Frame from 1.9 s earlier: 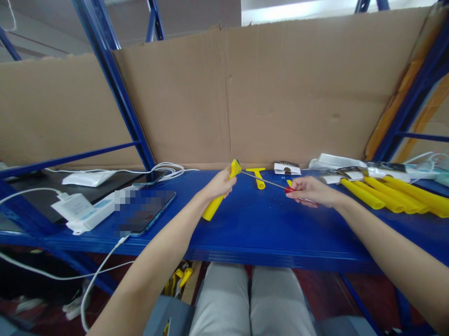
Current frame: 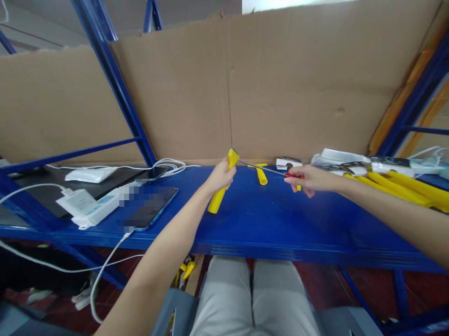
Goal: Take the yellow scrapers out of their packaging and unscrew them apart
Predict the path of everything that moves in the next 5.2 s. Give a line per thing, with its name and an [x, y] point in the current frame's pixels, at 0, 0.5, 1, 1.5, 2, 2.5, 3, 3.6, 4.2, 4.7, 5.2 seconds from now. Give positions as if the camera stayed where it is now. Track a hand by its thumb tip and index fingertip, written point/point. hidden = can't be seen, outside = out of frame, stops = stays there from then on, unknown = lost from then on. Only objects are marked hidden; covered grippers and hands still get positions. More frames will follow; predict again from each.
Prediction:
long-handled yellow scraper: [223, 182] [224, 181] [222, 181] [223, 178] [223, 177] [233, 170] stops
red-handled screwdriver: [274, 172] [275, 167] [275, 169] [274, 168] [277, 175] [280, 178] [278, 181] stops
right hand: [281, 181]/[291, 187] [291, 172]/[294, 171] [289, 174]/[290, 171] [288, 176]/[288, 172] [289, 183]/[290, 184] [292, 186]/[294, 187] [290, 190]/[290, 191] [290, 192]/[288, 191] stops

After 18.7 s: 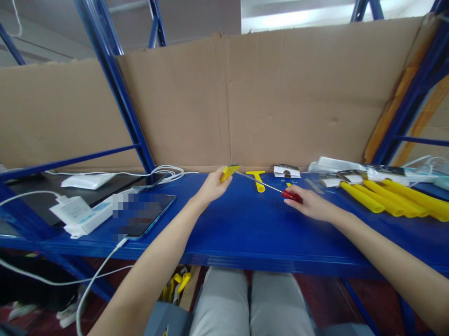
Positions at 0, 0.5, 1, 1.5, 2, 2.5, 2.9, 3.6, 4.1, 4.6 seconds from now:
right hand: [284, 199]/[282, 197] [287, 198]/[288, 198] [285, 199]/[287, 199] [285, 197]/[285, 199] [285, 197]/[285, 196] [284, 197]/[284, 198] [281, 198]/[280, 202] [282, 199]/[283, 205] [287, 193]/[285, 192] [289, 190]/[287, 189]

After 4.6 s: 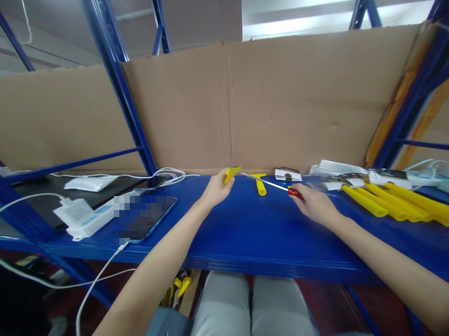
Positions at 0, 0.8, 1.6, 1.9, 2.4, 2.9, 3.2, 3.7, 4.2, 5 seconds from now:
right hand: [291, 194]/[289, 192] [289, 195]/[287, 194] [287, 197]/[286, 196] [284, 200]/[283, 204] [290, 194]/[291, 196] [286, 199]/[282, 199] [286, 199]/[282, 195] [286, 200]/[286, 200] [287, 201]/[285, 202] [290, 198]/[289, 195]

